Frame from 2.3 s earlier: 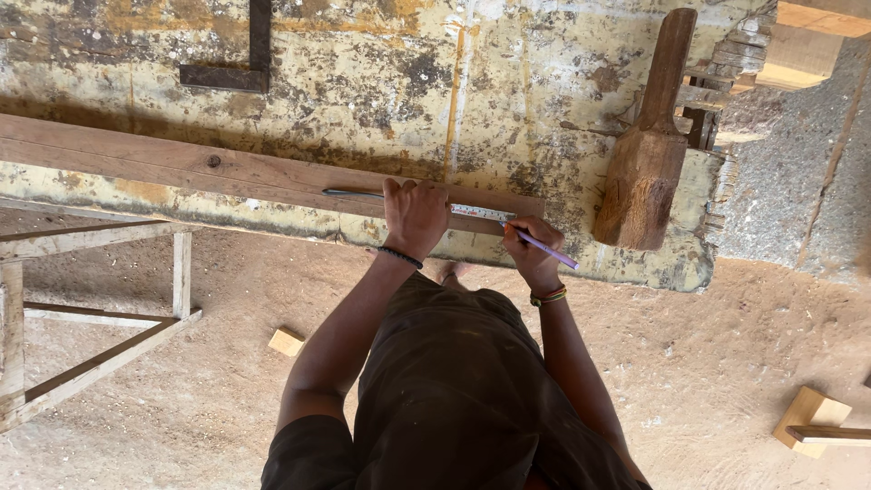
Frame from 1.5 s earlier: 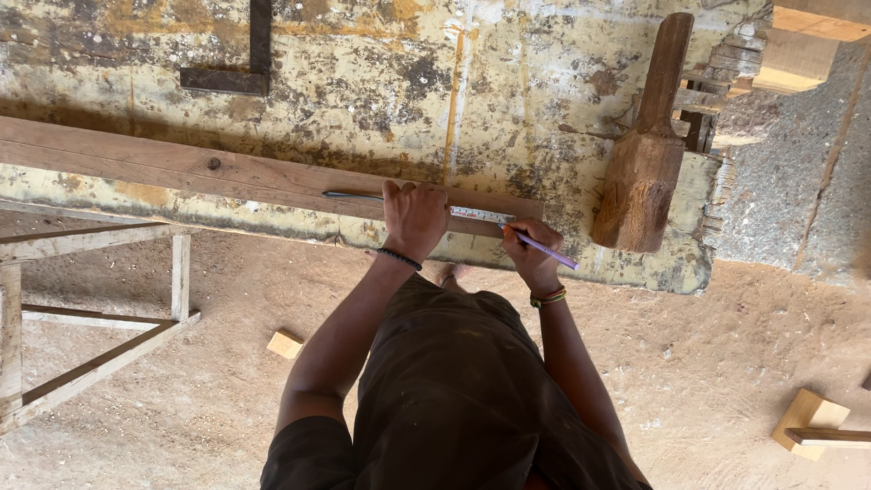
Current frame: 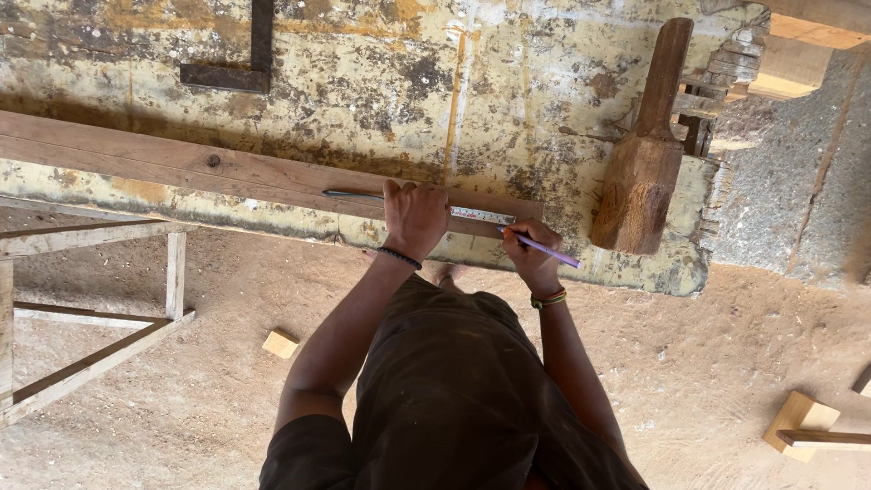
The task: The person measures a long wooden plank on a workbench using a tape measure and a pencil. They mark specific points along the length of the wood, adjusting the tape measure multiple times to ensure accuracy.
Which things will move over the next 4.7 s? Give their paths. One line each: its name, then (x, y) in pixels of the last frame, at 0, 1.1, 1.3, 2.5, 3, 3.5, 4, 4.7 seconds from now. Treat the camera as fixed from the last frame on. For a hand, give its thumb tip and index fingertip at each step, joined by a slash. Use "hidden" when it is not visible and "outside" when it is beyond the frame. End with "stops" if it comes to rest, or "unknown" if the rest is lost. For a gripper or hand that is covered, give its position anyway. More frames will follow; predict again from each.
tape measure: (465, 214) (464, 214) (360, 182) (210, 170) (187, 168) (291, 192) (375, 188) (419, 195)
purple pencil: (542, 246) (574, 256) (606, 268) (407, 217) (314, 198) (428, 187) (670, 237) (675, 216)
long wooden plank: (259, 176) (259, 176) (259, 176) (79, 154) (43, 159) (251, 166) (315, 163) (315, 163)
wooden mallet: (644, 167) (644, 167) (644, 167) (644, 167) (644, 167) (644, 167) (649, 175) (676, 106)
left hand: (443, 204)/(434, 212) (441, 204)/(435, 211) (332, 191)/(331, 189) (175, 168)/(177, 163) (146, 175)/(145, 171) (261, 196)/(255, 191) (343, 193)/(338, 186) (398, 201)/(389, 195)
right hand: (507, 227)/(511, 229) (548, 226)/(538, 222) (594, 228)/(582, 215) (373, 197)/(397, 162) (289, 181)/(315, 182) (418, 161)/(430, 162) (642, 214)/(709, 204) (680, 183)/(718, 188)

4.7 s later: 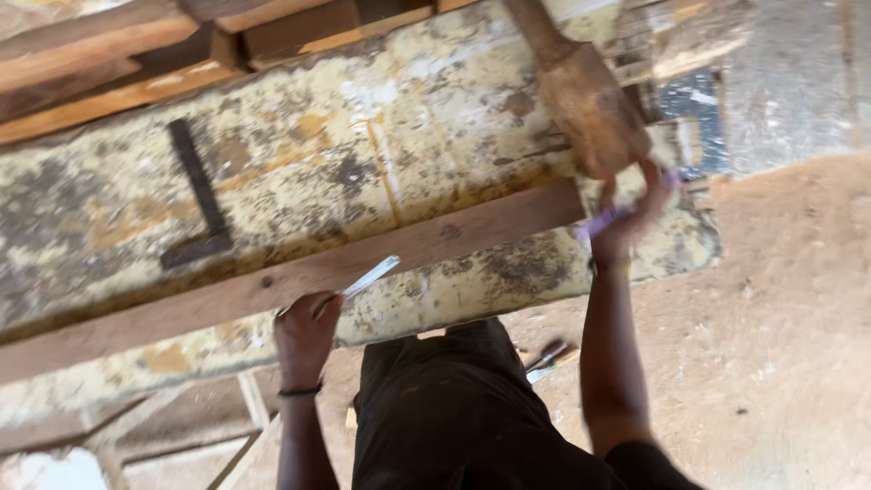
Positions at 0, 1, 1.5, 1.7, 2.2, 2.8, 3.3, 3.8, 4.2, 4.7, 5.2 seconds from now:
tape measure: (361, 284) (475, 226) (470, 225) (438, 232) (426, 240) (429, 236) (434, 234) (437, 232) (439, 234) stops
purple pencil: (623, 210) (469, 287) (473, 273) (473, 272) (477, 275) (452, 279) stops
left hand: (339, 299)/(332, 296) (453, 223)/(441, 226) (453, 226)/(434, 227) (391, 244)/(376, 244) (349, 260)/(342, 264) (353, 254)/(345, 256) (358, 257)/(348, 259) (361, 255)/(350, 255) (365, 255)/(354, 255) stops
right hand: (614, 175)/(658, 165) (452, 271)/(465, 241) (469, 265)/(475, 258) (475, 268)/(477, 263) (464, 265)/(477, 248) (438, 267)/(450, 243) (442, 267)/(453, 247) (443, 267)/(456, 263) (444, 266)/(456, 259) (446, 274)/(457, 272) (446, 270)/(456, 272)

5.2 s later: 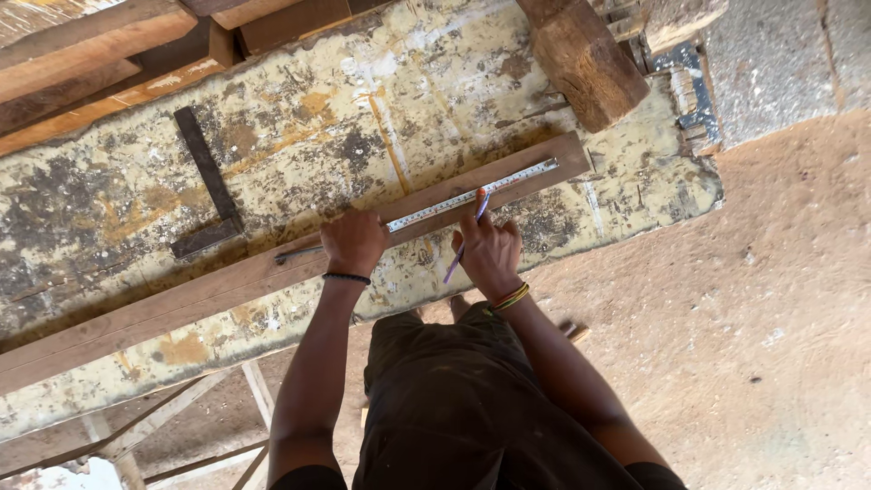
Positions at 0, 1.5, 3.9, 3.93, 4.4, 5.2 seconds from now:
tape measure: (455, 201) (281, 267) (182, 296) (182, 298) (194, 300) (178, 306)
purple pencil: (467, 238) (447, 243) hidden hidden hidden (434, 259)
left hand: (384, 225)/(373, 230) (98, 332)/(98, 333) outside outside outside (8, 374)/(7, 371)
right hand: (462, 230)/(472, 230) (442, 229)/(443, 238) unknown

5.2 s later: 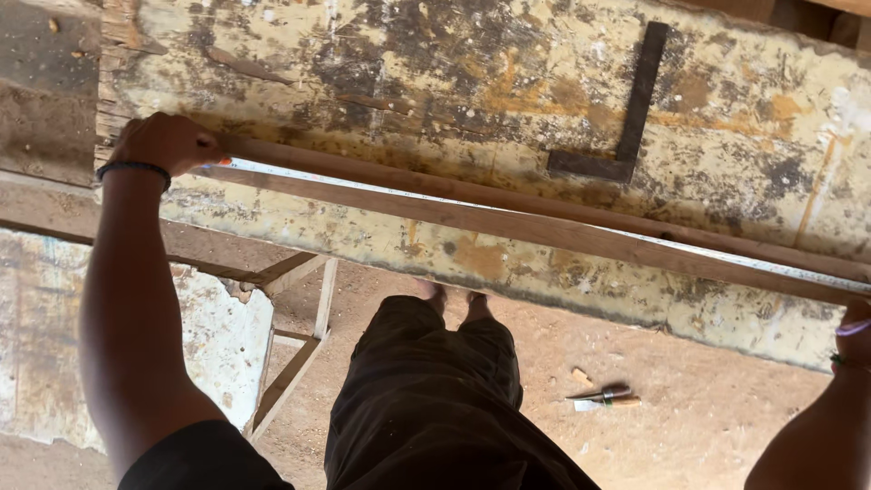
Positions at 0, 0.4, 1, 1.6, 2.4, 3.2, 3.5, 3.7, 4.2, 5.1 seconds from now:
tape measure: (531, 215) (517, 215) (532, 243) (541, 227) (517, 200) (525, 195) (520, 192) (518, 190) (516, 187) (497, 200)
purple pencil: (853, 328) (851, 325) outside outside (839, 289) (829, 270) (834, 276) (841, 270) (825, 273) (423, 164)
left hand: (234, 160)/(218, 151) (203, 175)/(196, 176) (210, 202)/(196, 199) (262, 169)/(245, 167) (227, 142)/(208, 125) (240, 141)/(227, 124) (243, 128)/(225, 118) (244, 134)/(224, 123) (247, 126)/(226, 122) (241, 115)/(244, 124)
right hand: (844, 305)/(833, 298) (848, 300)/(837, 292) outside outside (829, 253)/(834, 257) (827, 219)/(827, 227) (843, 228)/(841, 235) (846, 221)/(844, 229) (847, 233)/(851, 235) (369, 147)/(364, 142)

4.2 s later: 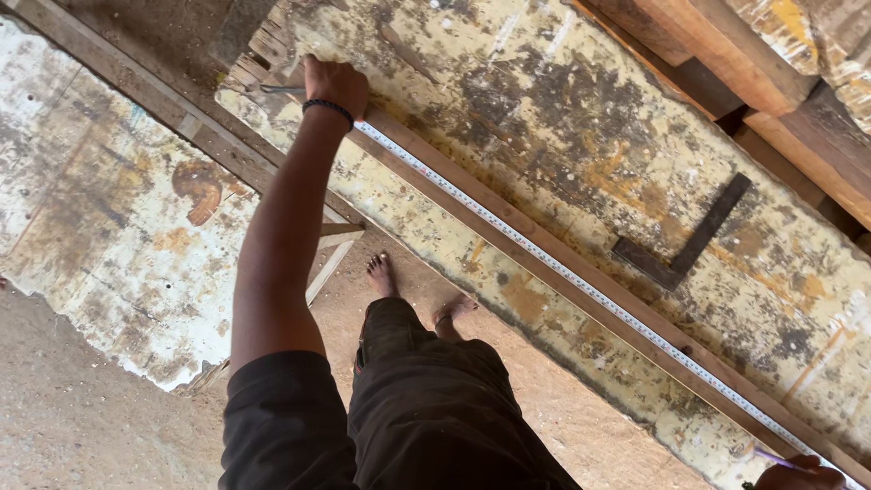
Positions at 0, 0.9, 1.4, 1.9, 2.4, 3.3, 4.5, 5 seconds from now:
tape measure: (572, 278) (546, 280) (553, 285) (601, 320) (606, 329) (608, 332) (615, 340) (620, 339)
purple pencil: (787, 463) (517, 226) (477, 219) (613, 375) (631, 401) (623, 397) (636, 408) (642, 404)
left hand: (361, 115)/(343, 102) (361, 103)/(357, 111) (364, 105)/(352, 113) (374, 123)/(350, 101) (366, 153)/(346, 128) (366, 172)/(357, 155) (368, 173)/(344, 160) (369, 172)/(350, 156)
right hand: (817, 437)/(816, 440) (477, 190)/(473, 183) (440, 189)/(439, 178) (617, 340)/(632, 325) (642, 382)/(671, 384) (630, 387)/(655, 388) (644, 394)/(670, 397) (648, 392)/(673, 393)

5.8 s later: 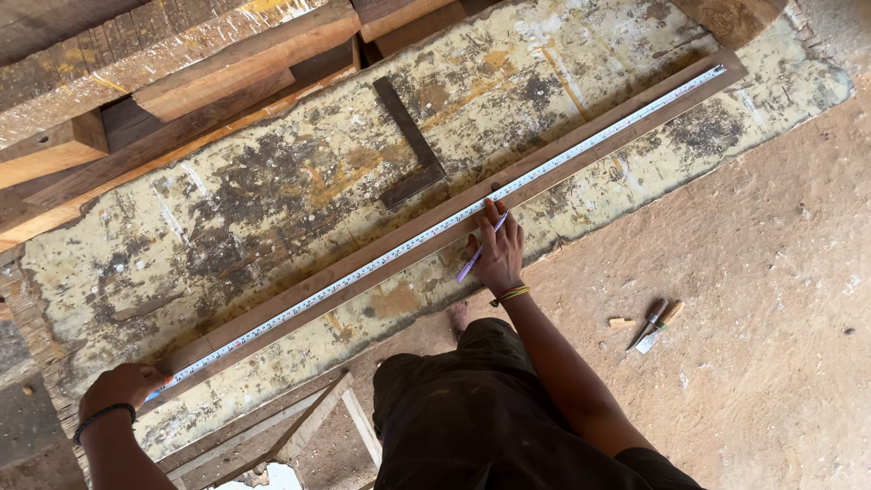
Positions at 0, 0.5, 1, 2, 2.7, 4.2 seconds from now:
tape measure: (438, 229) (441, 219) (419, 224) (384, 234) (347, 254) (339, 258)
purple pencil: (482, 248) (484, 241) (427, 258) (240, 291) (243, 310) (254, 309)
left hand: (174, 376)/(165, 384) (175, 351)/(149, 352) (170, 346)/(151, 336) (153, 327)/(160, 331) (158, 323)/(164, 328) (172, 322)/(174, 330)
right hand: (473, 234)/(480, 216) (474, 225)/(486, 201) (411, 251)/(399, 214) (204, 309)/(200, 307) (217, 326)/(214, 324) (226, 323)/(222, 318)

